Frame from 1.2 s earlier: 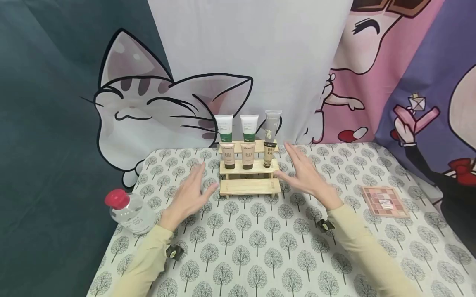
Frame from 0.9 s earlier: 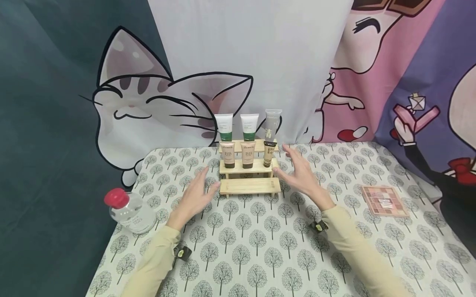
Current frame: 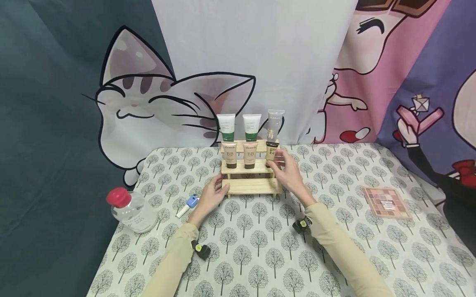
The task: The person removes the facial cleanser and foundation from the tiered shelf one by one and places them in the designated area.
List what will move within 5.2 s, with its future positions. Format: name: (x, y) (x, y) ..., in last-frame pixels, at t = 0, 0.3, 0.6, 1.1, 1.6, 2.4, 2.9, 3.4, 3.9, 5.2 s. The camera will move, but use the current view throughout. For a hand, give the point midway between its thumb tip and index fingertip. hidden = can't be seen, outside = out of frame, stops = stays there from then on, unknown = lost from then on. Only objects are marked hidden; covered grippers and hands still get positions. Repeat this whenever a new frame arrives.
slim gold foundation tube with black cap: (271, 154) (272, 154) (280, 152) (290, 156) (294, 169) (295, 184) (294, 189) stops
right hand: (270, 158) (272, 157) (279, 155) (289, 161) (295, 173) (296, 189) (295, 193) (295, 194) (298, 184) (250, 157)

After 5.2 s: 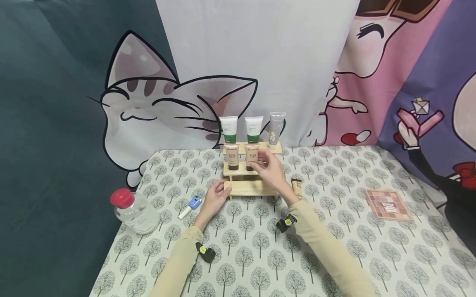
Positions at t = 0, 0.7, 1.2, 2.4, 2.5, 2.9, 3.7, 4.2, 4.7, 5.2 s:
peach BB cream tube with black cap: (251, 157) (256, 154) (275, 154) (311, 175) (312, 179) (315, 191) (314, 196) stops
right hand: (252, 159) (256, 158) (276, 160) (315, 180) (317, 183) (319, 194) (320, 200) (321, 200) (316, 183) (283, 162)

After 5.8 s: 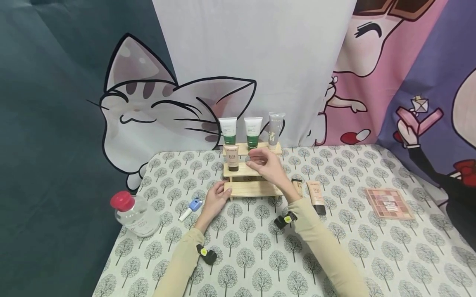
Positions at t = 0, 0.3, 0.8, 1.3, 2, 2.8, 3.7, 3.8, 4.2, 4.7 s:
peach BB cream tube with black cap: (232, 158) (232, 158) (232, 157) (235, 156) (267, 156) (308, 164) (337, 185) (337, 188) (340, 196) (337, 201)
right hand: (248, 158) (239, 160) (235, 163) (237, 163) (269, 164) (310, 174) (342, 194) (344, 197) (346, 204) (344, 207)

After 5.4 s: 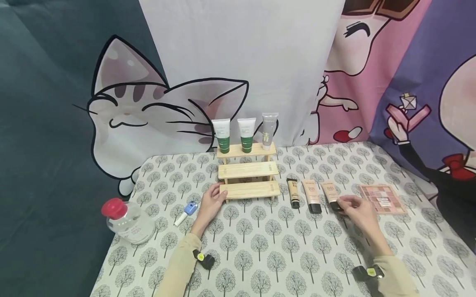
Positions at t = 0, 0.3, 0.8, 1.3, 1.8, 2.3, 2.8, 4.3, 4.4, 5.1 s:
clear cleanser tube: (269, 130) (269, 130) (269, 130) (269, 130) (269, 130) (269, 130) (269, 130) (282, 123) (286, 123) (288, 145)
right hand: (340, 201) (342, 203) (343, 202) (339, 202) (336, 188) (308, 164) (285, 140) (279, 135) (282, 135) (288, 152)

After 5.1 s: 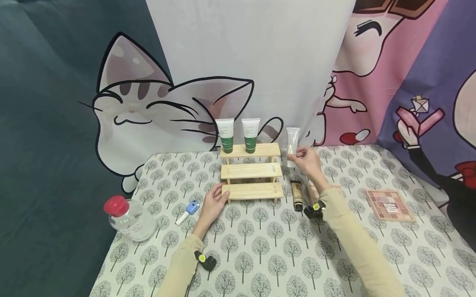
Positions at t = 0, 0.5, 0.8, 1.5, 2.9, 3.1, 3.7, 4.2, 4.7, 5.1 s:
clear cleanser tube: (292, 146) (291, 158) (291, 162) (291, 165) hidden (293, 167) stops
white and green cleanser tube: (251, 135) (251, 135) (251, 135) (251, 135) (251, 135) (251, 135) (250, 135) (254, 133) (269, 128) (287, 126)
right hand: (292, 154) (292, 166) (293, 168) (294, 167) (258, 140) (253, 141) (250, 143) (253, 141) (267, 137) (285, 136)

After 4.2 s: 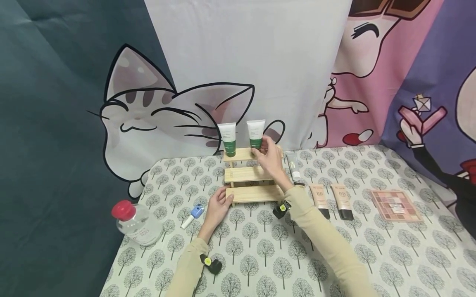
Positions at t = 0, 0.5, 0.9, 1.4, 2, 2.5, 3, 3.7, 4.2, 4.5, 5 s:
white and green cleanser tube: (256, 136) (270, 130) (288, 128) (305, 137) (309, 151) (311, 162) (310, 165) (309, 167) stops
right hand: (255, 144) (269, 139) (287, 138) (304, 147) (311, 160) (313, 169) (313, 171) (316, 167) (302, 153) (283, 146) (252, 141)

